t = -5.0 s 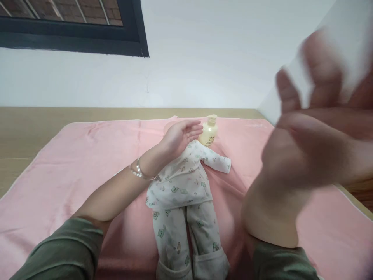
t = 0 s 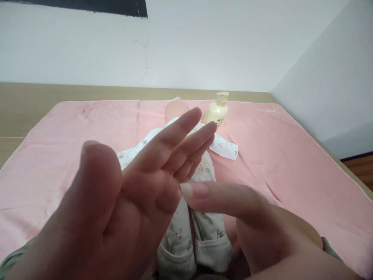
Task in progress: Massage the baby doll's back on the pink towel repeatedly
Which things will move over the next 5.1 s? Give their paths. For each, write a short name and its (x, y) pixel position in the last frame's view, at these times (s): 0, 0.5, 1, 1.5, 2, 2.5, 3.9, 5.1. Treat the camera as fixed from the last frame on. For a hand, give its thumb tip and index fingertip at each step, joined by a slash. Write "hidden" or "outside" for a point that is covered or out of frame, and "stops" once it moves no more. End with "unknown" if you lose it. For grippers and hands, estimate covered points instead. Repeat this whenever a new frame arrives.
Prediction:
baby doll in white patterned pajamas: (197, 173) (197, 173) (197, 173) (183, 169) (179, 168) (178, 169) (180, 168) (183, 168)
left hand: (89, 137)/(211, 108) (134, 136)/(207, 131) (167, 173)/(210, 143) (172, 133)/(174, 124) (171, 130)/(178, 126) (171, 131)/(177, 127) (171, 133)/(172, 123) (175, 134)/(176, 127)

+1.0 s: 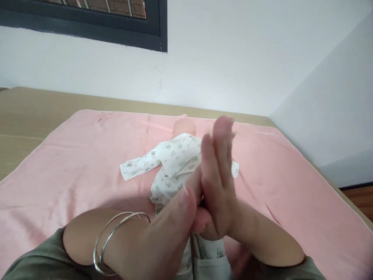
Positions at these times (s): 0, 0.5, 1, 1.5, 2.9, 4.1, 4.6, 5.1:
baby doll in white patterned pajamas: (180, 176) (184, 182) (181, 181) (180, 182) (182, 181) stops
left hand: (186, 184)/(216, 162) (178, 147)/(179, 139) (176, 144)/(183, 140) (177, 145)/(182, 141) (176, 147)/(178, 137) (180, 148)/(181, 141) (180, 148)/(181, 145) (180, 147)/(180, 144)
right hand: (172, 218)/(172, 146) (186, 149)/(179, 144) (182, 153)/(177, 140) (181, 153)/(177, 141) (184, 150)/(183, 138) (189, 144)/(188, 142) (189, 145)/(187, 144) (187, 147)/(184, 141)

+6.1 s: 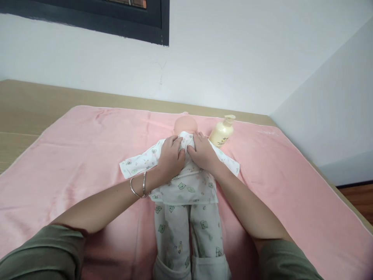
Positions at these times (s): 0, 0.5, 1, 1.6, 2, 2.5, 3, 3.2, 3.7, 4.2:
right hand: (190, 145)/(193, 133) (187, 149)/(185, 141) (188, 148)/(190, 139) (188, 147)/(193, 137) (191, 141)/(194, 132) (189, 142)/(190, 134) (192, 143)/(189, 128) (190, 145)/(186, 132) (188, 147)/(183, 136) (187, 149)/(185, 137)

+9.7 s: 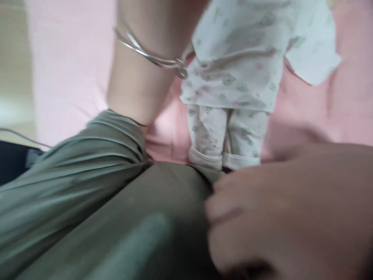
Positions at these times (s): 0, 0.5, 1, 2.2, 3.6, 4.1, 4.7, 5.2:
baby doll in white patterned pajamas: (239, 58) (239, 58) (239, 58) (239, 58) (239, 58) (239, 58) (239, 58) (234, 77)

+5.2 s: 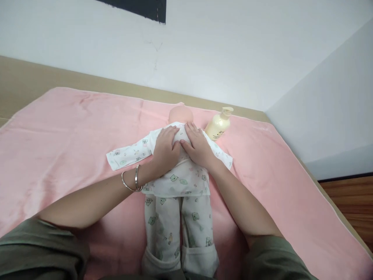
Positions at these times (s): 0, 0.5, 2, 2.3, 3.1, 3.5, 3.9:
left hand: (177, 141)/(180, 129) (172, 137)/(178, 128) (174, 140)/(177, 128) (174, 136)/(175, 128) (181, 144)/(182, 135) (176, 136)/(177, 139) (179, 142)/(179, 140)
right hand: (182, 138)/(186, 124) (180, 145)/(172, 131) (183, 139)/(188, 126) (182, 143)/(183, 131) (185, 135)/(188, 129) (183, 142)/(187, 133) (184, 137)/(188, 128)

